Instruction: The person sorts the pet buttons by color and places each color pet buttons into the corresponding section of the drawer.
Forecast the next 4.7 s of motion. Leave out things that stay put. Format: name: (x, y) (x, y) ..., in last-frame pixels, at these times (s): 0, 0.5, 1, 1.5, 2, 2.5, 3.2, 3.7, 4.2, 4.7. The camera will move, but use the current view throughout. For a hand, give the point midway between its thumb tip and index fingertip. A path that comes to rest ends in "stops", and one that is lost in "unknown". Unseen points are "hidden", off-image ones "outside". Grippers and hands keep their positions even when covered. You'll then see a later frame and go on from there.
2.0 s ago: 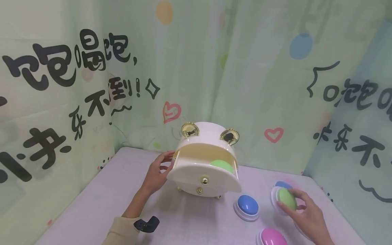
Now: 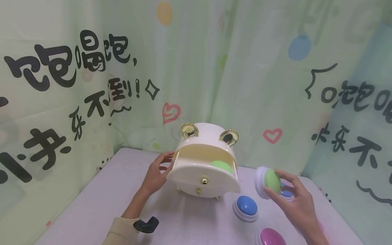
green pet button: (268, 182) (260, 177) (253, 172) (246, 166) (242, 161) (236, 160) (229, 159) (226, 160) (192, 159) (192, 159)
right hand: (274, 178) (267, 173) (259, 169) (251, 164) (248, 159) (240, 158) (234, 157) (229, 158) (231, 159) (233, 160)

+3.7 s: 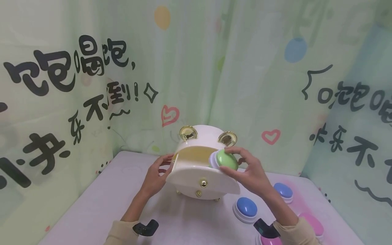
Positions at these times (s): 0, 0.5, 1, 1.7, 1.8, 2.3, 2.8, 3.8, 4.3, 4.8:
green pet button: (224, 161) (191, 161) stops
white semicircular drawer lid with gold knob: (203, 180) (203, 180) (203, 180) (203, 180) (203, 180) (203, 180) (203, 180) (202, 180) (203, 177) (203, 169)
right hand: (228, 159) (229, 160) (232, 161) (228, 172) (226, 174) (217, 181) (215, 184) (207, 186) (208, 182) (208, 173)

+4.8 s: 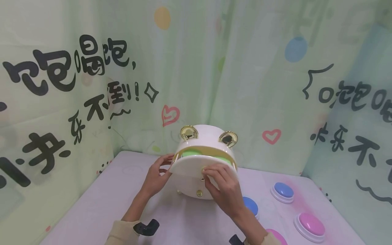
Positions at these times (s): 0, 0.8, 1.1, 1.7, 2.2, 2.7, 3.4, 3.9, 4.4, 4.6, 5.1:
white semicircular drawer lid with gold knob: (204, 169) (204, 160) stops
right hand: (209, 173) (210, 164) (210, 162) (210, 162) (210, 163) (208, 173) (209, 178) stops

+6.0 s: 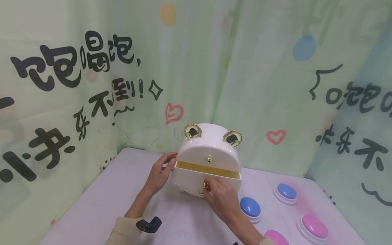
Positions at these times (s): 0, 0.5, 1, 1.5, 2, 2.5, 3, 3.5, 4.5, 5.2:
white rectangular drawer with gold knob: (206, 182) (206, 185) (206, 188) stops
right hand: (210, 184) (210, 190) (210, 195) (209, 198) (209, 201) (211, 194) (238, 182) (262, 171) (265, 177) (256, 192)

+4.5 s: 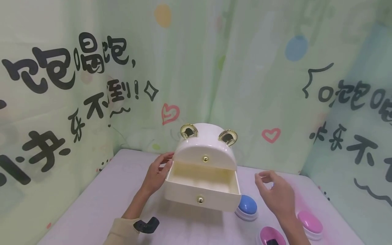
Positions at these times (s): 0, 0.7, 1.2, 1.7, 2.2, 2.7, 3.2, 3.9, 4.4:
blue pet button: (247, 207) (247, 207) (247, 207) (246, 207) (246, 206) (247, 206) (248, 202) (251, 191) (252, 186)
right hand: (261, 175) (252, 190) (250, 198) (250, 201) (249, 202) (249, 204) (251, 198) (257, 187) (258, 183)

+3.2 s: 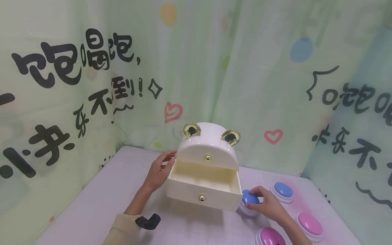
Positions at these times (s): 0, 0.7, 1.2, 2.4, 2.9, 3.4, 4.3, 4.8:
blue pet button: (249, 201) (253, 191) (254, 186) (251, 175) (246, 174) (238, 174) (226, 179) (221, 186)
right hand: (252, 198) (258, 187) (259, 183) (258, 175) (253, 174) (245, 175) (234, 178) (238, 176)

